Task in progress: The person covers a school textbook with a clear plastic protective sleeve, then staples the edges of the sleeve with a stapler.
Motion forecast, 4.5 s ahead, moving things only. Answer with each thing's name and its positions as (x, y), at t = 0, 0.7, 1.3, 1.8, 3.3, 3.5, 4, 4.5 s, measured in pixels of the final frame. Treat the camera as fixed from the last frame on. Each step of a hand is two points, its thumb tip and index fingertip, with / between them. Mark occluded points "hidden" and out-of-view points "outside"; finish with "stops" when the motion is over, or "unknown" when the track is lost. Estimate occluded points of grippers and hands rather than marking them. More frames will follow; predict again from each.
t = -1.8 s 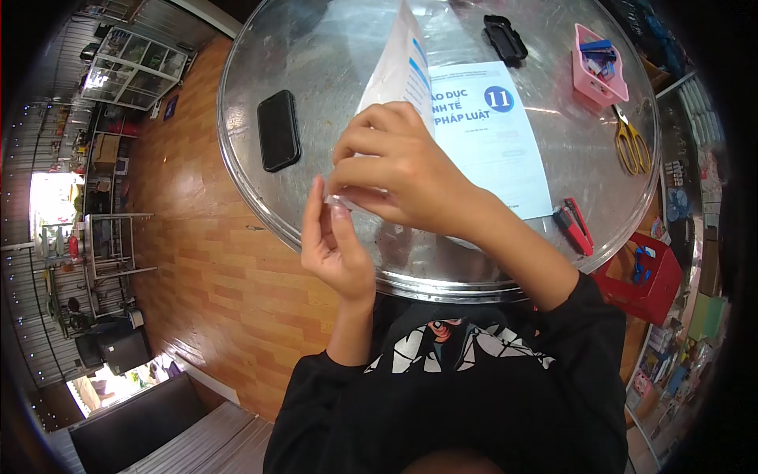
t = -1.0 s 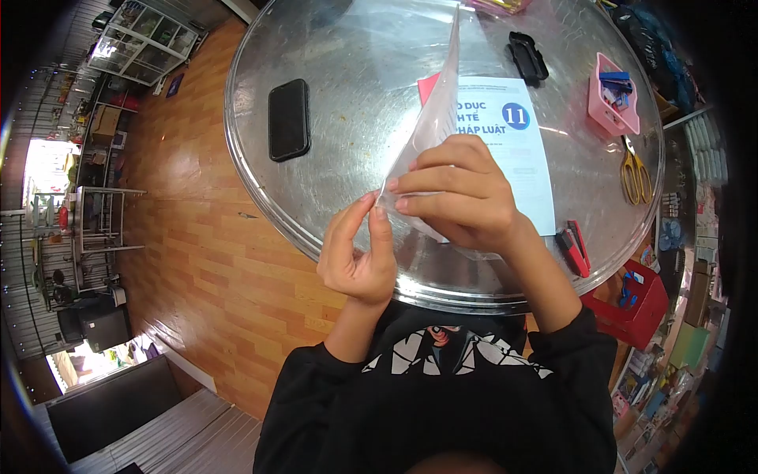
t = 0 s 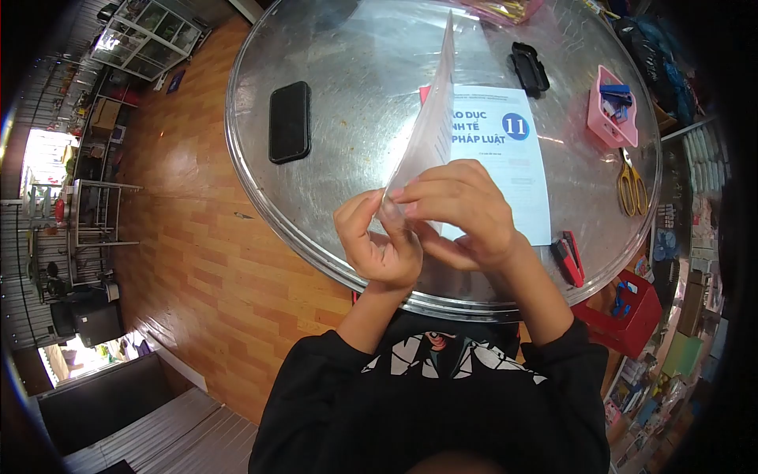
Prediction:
pink textbook in clear plastic sleeve: (483, 160) (483, 158) (485, 164) (488, 169) (498, 161) (497, 166) (465, 175) (444, 182)
left hand: (389, 203)/(375, 193) (397, 203)/(388, 194) (408, 216)/(403, 203) (416, 218)/(404, 206) (523, 258)/(532, 239) (511, 265)/(508, 215) (401, 217)/(390, 175) (427, 257)/(427, 272)
right hand: (421, 225)/(411, 204) (413, 202)/(408, 183) (438, 196)/(435, 189) (454, 187)/(451, 178) (547, 242)/(546, 242) (550, 242)/(548, 248) (454, 271)/(447, 281) (442, 270)/(432, 279)

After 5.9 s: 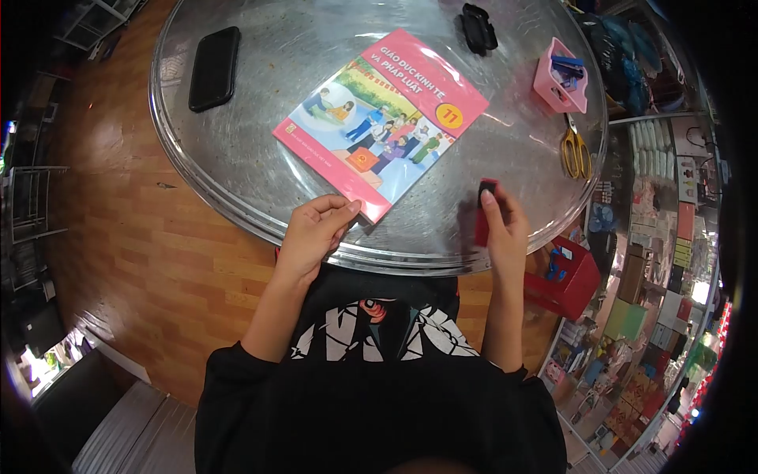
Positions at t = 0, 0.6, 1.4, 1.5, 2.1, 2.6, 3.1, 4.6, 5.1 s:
pink textbook in clear plastic sleeve: (381, 123) (375, 121) (369, 121) (372, 117) (383, 115) (410, 93) (396, 132) (407, 117) (414, 110)
red and black stapler: (487, 213) (382, 238) (485, 240) (509, 238) (506, 236) (501, 228) (519, 197) stops
left hand: (358, 204)/(357, 211) (359, 207)/(359, 212) (350, 183)/(339, 169) (397, 173)/(386, 131) (404, 167)/(416, 135) (372, 81)/(383, 48) (343, 131)/(324, 108) (366, 157)/(356, 169) (381, 146)/(371, 160)
right hand: (480, 197)/(483, 190) (383, 200)/(369, 208) (494, 211)/(482, 211) (524, 212)/(510, 209) (528, 213)/(516, 208) (520, 206)/(509, 200) (505, 188)/(526, 179) (472, 221)/(459, 213) (469, 201)/(449, 191)

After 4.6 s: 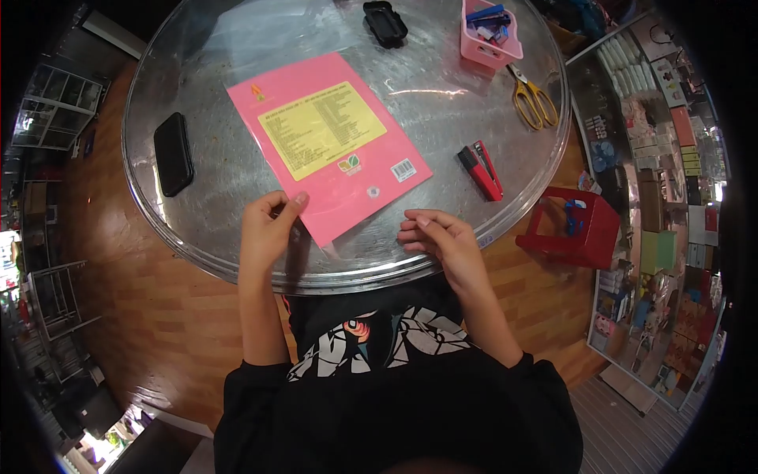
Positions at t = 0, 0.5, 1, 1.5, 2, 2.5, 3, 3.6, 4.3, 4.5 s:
pink textbook in clear plastic sleeve: (328, 145) (325, 139) (321, 147) (313, 150) (314, 149) (314, 150) (302, 151) (293, 152) (288, 153) (287, 151)
red and black stapler: (481, 171) (481, 171) (481, 171) (481, 171) (481, 171) (471, 165) (391, 256) (366, 238) (353, 235) (352, 234)
left hand: (302, 196)/(301, 208) (302, 186)/(302, 199) (314, 246)/(312, 246) (298, 227)/(315, 228) (313, 218)/(326, 221) (310, 224)/(322, 223) (308, 221)/(330, 236) (307, 217)/(325, 233) (300, 219)/(316, 218) (301, 218)/(316, 217)
right hand: (421, 220)/(410, 215) (413, 201)/(393, 197) (375, 197)/(365, 193) (359, 204)/(349, 203) (384, 204)/(372, 207) (455, 163)/(479, 138) (390, 213)/(375, 222) (356, 198)/(346, 212) (345, 191)/(337, 200) (344, 191)/(336, 199)

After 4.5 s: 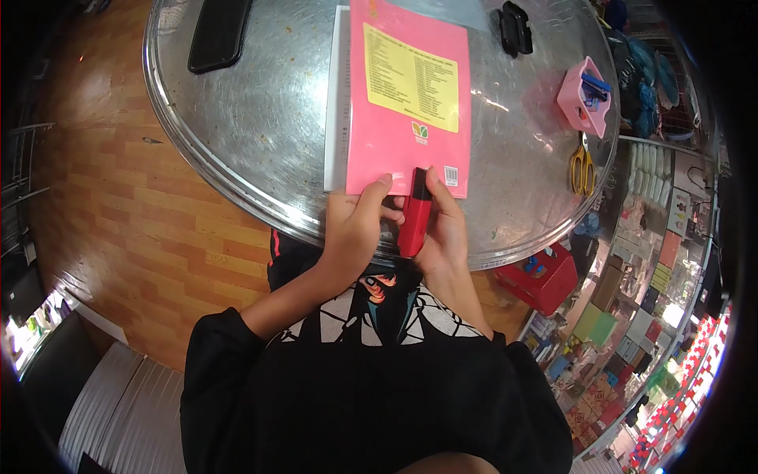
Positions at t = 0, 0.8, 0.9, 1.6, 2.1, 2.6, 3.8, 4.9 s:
pink textbook in clear plastic sleeve: (409, 100) (405, 102) (405, 101) (405, 95) (402, 92) (407, 95) (427, 96) (395, 96)
red and black stapler: (415, 213) (507, 202) (503, 199) (504, 207) stops
left hand: (389, 180)/(401, 184) (313, 182)/(311, 163) (314, 182)/(302, 156) (365, 163)/(357, 131) (381, 164)/(377, 130) (386, 166)/(368, 128) (427, 181)/(355, 102) (403, 212)/(407, 191)
right hand: (435, 171)/(414, 170) (494, 195)/(519, 186) (490, 193)/(518, 182) (393, 197)/(400, 172) (403, 193)/(417, 182) (401, 204)/(412, 190) (425, 208)/(441, 195) (442, 137)/(451, 108)

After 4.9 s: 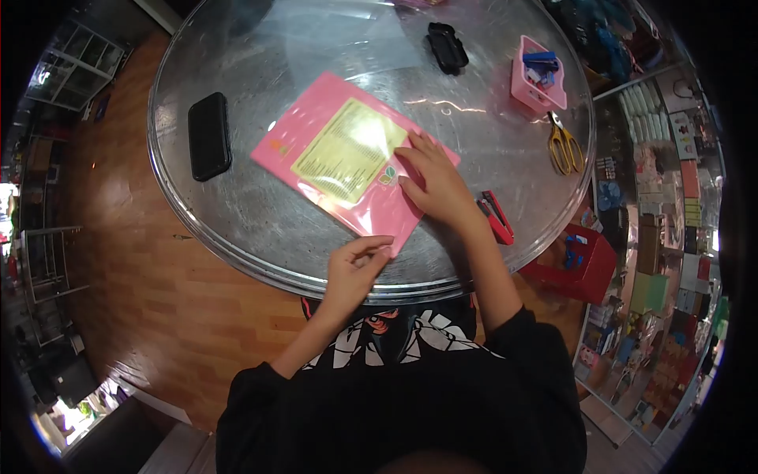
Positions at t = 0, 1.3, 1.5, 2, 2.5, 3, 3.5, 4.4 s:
pink textbook in clear plastic sleeve: (354, 160) (376, 170) (377, 171) (371, 168) (363, 166) (363, 166) (368, 168) (360, 197)
red and black stapler: (496, 218) (496, 218) (496, 218) (474, 247) (432, 266) (434, 265) (466, 256) (520, 225)
left hand: (390, 254)/(391, 236) (409, 234)/(392, 191) (414, 231)/(397, 191) (410, 230)/(405, 198) (411, 234)/(406, 196) (412, 234)/(409, 199) (395, 237)/(391, 219) (428, 255)/(442, 224)
right hand: (407, 179)/(406, 150) (430, 246)/(427, 261) (443, 242)/(448, 240) (477, 227)/(473, 220) (433, 236)/(415, 241) (431, 229)/(425, 238) (479, 227)/(462, 231) (510, 217)/(519, 210)

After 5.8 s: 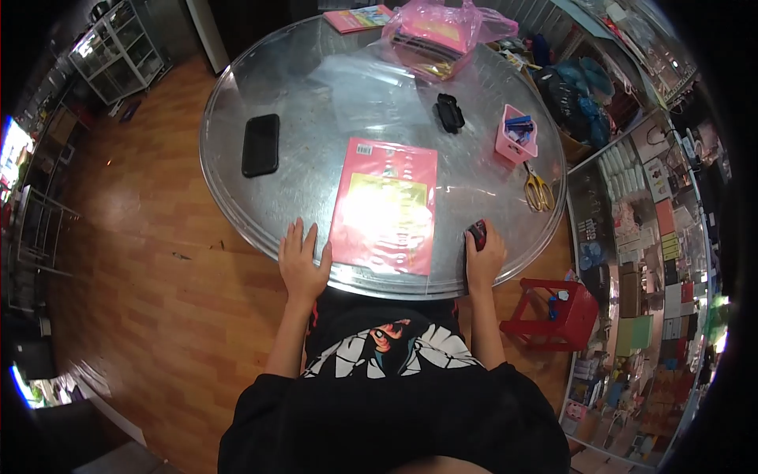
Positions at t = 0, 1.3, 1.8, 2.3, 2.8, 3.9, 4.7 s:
red and black stapler: (477, 236) (485, 234) (485, 234) (485, 234) (485, 234) (488, 228) (407, 271)
left hand: (326, 248)/(314, 227) (333, 266)/(330, 250) (353, 269)/(372, 279) (369, 254)/(377, 254) (370, 255)/(382, 254) (387, 251)/(390, 247) (378, 252)/(393, 252)
right hand: (470, 235)/(488, 221) (427, 251)/(438, 236) (442, 242)/(451, 214) (455, 236)/(461, 214) (411, 259)/(400, 266) (475, 233)/(491, 224) (386, 268)/(397, 263)

